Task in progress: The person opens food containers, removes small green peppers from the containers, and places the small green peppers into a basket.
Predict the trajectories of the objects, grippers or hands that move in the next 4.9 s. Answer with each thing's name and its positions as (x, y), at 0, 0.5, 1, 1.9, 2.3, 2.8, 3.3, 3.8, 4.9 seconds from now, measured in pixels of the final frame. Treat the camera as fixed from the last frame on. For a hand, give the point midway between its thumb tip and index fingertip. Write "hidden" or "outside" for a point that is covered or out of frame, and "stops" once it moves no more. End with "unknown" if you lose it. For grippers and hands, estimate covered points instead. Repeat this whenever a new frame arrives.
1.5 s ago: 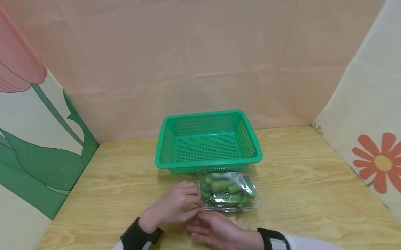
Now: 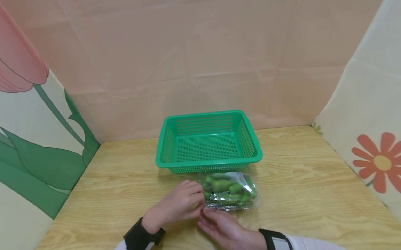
left hand: (212, 206) (214, 208) (237, 209) (269, 206) (275, 202) (270, 202) (273, 198) (273, 195) (271, 198)
right hand: (212, 210) (213, 212) (231, 221) (264, 214) (274, 204) (274, 203) (272, 202) stops

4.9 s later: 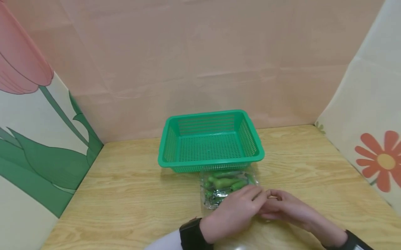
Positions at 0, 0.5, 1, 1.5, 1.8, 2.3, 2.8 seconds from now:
clear plastic clamshell container: (230, 189) (231, 189) (237, 191) (246, 193) (252, 197) (260, 204) (260, 207)
left hand: (273, 197) (250, 197) (249, 197) (257, 198) (259, 198) (254, 184) (236, 174)
right hand: (272, 202) (273, 202) (281, 199) (291, 199) (299, 199) (307, 199) (303, 189)

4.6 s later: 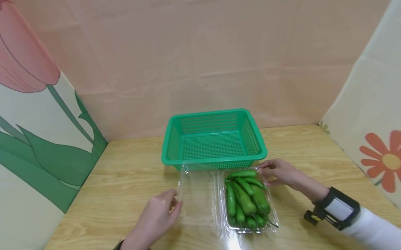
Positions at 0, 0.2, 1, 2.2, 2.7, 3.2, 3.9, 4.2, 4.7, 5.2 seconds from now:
small thin curved green pepper: (244, 185) (244, 185) (244, 185) (244, 185) (244, 185) (244, 185) (244, 185) (244, 185) (237, 180) (236, 178)

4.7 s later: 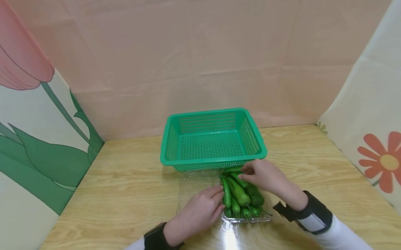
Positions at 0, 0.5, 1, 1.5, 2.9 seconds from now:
small thin curved green pepper: (238, 179) (237, 178) (237, 177) (237, 177) (235, 170)

